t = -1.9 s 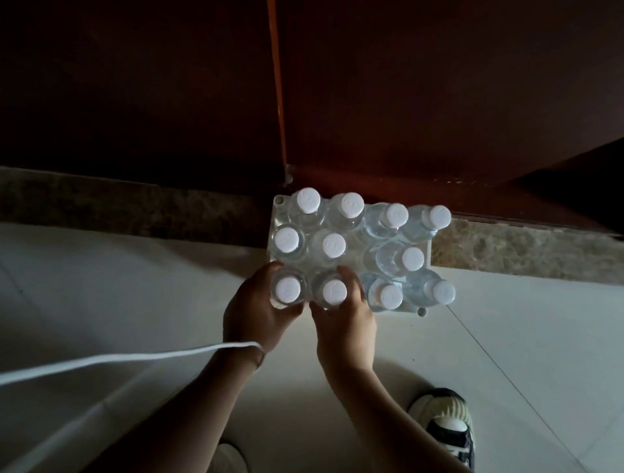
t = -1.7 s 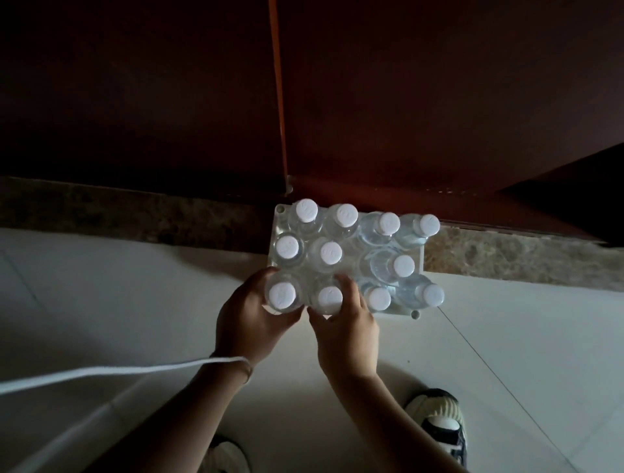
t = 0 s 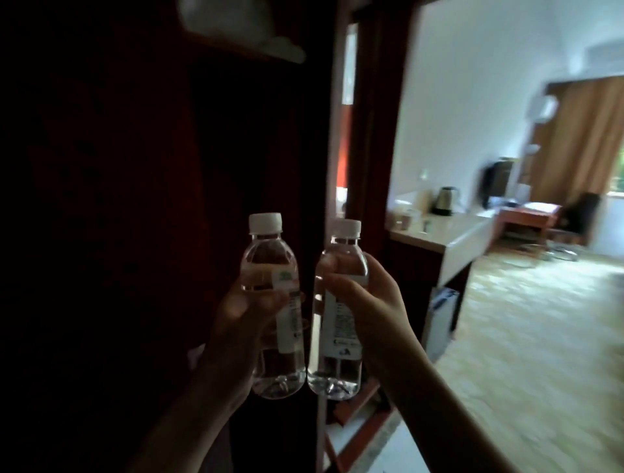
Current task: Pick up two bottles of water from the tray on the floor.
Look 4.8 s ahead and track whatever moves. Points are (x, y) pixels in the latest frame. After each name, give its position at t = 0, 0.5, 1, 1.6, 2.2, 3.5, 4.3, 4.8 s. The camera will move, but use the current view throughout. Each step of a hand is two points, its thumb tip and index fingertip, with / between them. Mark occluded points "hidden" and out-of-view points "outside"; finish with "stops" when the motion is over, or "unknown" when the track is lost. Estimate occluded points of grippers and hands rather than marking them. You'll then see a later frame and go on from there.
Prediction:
clear water bottle with white cap: (272, 307) (459, 252) (555, 223) (527, 196) (541, 181) (448, 193) (434, 211) (432, 211)
clear water bottle with white cap: (338, 310) outside (605, 230) (559, 201) (563, 183) (455, 189) (439, 209) (436, 208)
right hand: (323, 281)/(325, 265) outside (597, 205)/(600, 204) (552, 184)/(557, 185) (560, 170)/(559, 170) (452, 188)/(450, 184) (442, 215)/(435, 211) (439, 216)/(434, 213)

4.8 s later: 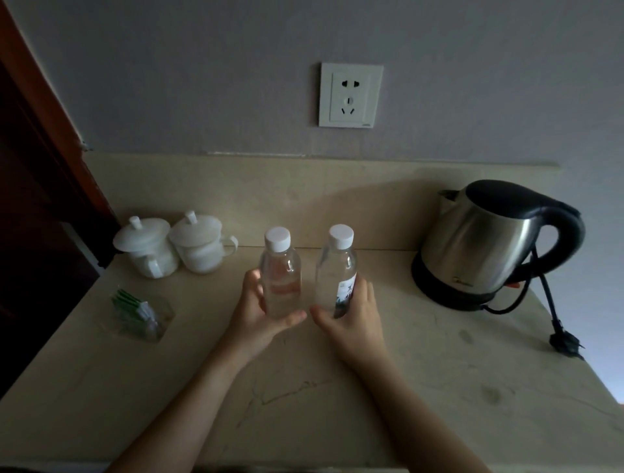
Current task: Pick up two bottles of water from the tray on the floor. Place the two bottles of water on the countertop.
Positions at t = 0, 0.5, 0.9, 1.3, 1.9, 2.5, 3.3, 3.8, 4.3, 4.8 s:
clear water bottle with white cap: (280, 276) (291, 268) (296, 261) (306, 234) (307, 222) (288, 220) hidden hidden hidden hidden
clear water bottle with white cap: (336, 273) (338, 268) (337, 261) (341, 234) (339, 222) (319, 228) hidden hidden hidden hidden
left hand: (301, 317)/(278, 283) (308, 306)/(285, 279) (312, 302)/(292, 273) (306, 276)/(301, 250) (309, 258)/(300, 238) (157, 250)/(142, 235) unknown
right hand: (315, 311)/(335, 285) (322, 312)/(334, 288) (321, 302)/(335, 279) (324, 269)/(345, 264) (324, 256)/(341, 242) (223, 224)/(234, 216) unknown

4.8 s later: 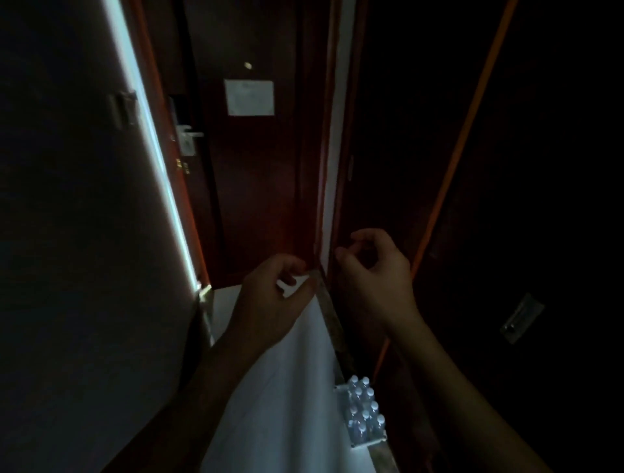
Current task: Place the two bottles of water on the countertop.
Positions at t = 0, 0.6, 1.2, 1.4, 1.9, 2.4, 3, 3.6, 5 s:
clear water bottle with white cap: hidden (353, 409) (353, 409) (353, 409) (353, 409) (351, 414) (370, 387) (443, 206) hidden
clear water bottle with white cap: hidden (360, 424) (360, 424) (360, 424) (360, 424) (359, 429) (379, 402) (460, 224) hidden
left hand: (310, 280)/(308, 269) (348, 216)/(349, 209) (407, 240)/(410, 234) (407, 267)/(410, 263) (378, 360)/(381, 360) (347, 421)/(355, 410) (368, 395)/(372, 388) (446, 213)/(452, 207) unknown
right hand: (339, 248)/(349, 237) (366, 199)/(372, 193) (430, 240)/(440, 240) (428, 266)/(440, 266) (386, 369)/(395, 372) (349, 426)/(364, 430) (369, 397)/(381, 404) (448, 229)/(470, 219) unknown

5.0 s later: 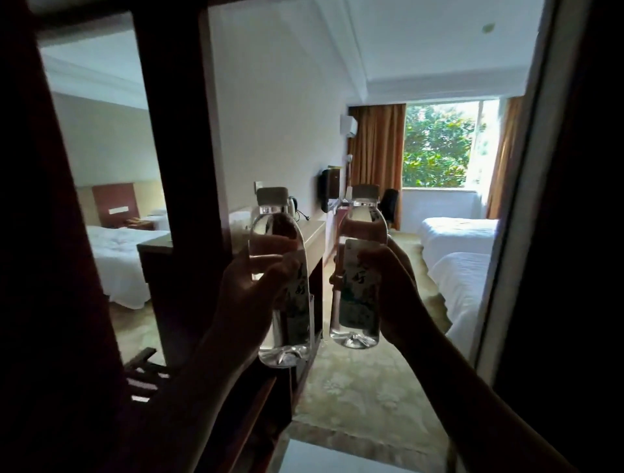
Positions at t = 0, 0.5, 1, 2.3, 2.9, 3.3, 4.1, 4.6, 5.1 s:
clear water bottle with white cap: (279, 278) (323, 226) (340, 197) (349, 179) (308, 187) (300, 193) (287, 225) (266, 225) (256, 225)
clear water bottle with white cap: (359, 268) (372, 232) (372, 201) (364, 180) (311, 189) (301, 194) (292, 222) (277, 218) (269, 218)
left hand: (295, 261)/(292, 251) (332, 219)/(331, 217) (346, 190)/(347, 187) (352, 176)/(351, 174) (311, 186)/(307, 183) (303, 193)/(300, 189) (298, 227)/(288, 227) (275, 230)/(270, 228) (265, 231)/(259, 230)
right hand: (350, 254)/(342, 241) (367, 221)/(365, 220) (370, 193)/(368, 191) (363, 177)/(360, 174) (311, 186)/(305, 186) (302, 192)/(295, 192) (297, 227)/(291, 222) (282, 224)/(281, 221) (274, 224)/(272, 221)

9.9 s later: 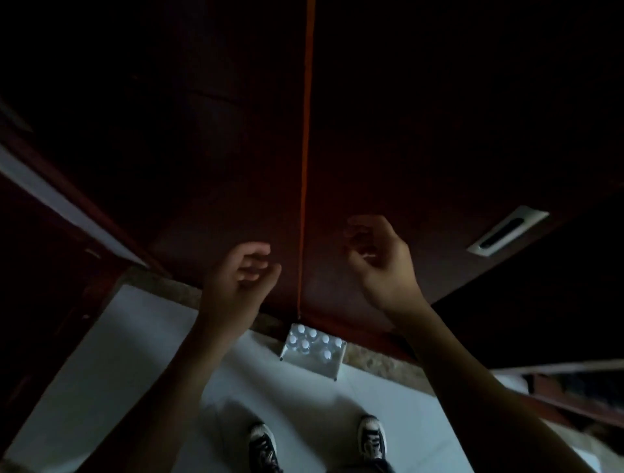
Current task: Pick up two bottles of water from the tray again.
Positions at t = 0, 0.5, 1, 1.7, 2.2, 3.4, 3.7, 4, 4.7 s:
clear water bottle with white cap: (304, 346) (304, 346) (304, 346) (312, 345) (316, 294) hidden hidden hidden hidden
clear water bottle with white cap: (327, 357) (327, 357) (327, 357) (329, 347) (340, 297) hidden hidden hidden hidden
left hand: (278, 270)/(273, 251) (306, 333)/(305, 322) (310, 356)/(305, 337) (318, 352)/(312, 342) (324, 302)/(327, 286) unknown
right hand: (340, 246)/(346, 223) (347, 315)/(350, 310) (322, 360)/(333, 353) (318, 353)/(327, 345) (330, 301)/(335, 291) unknown

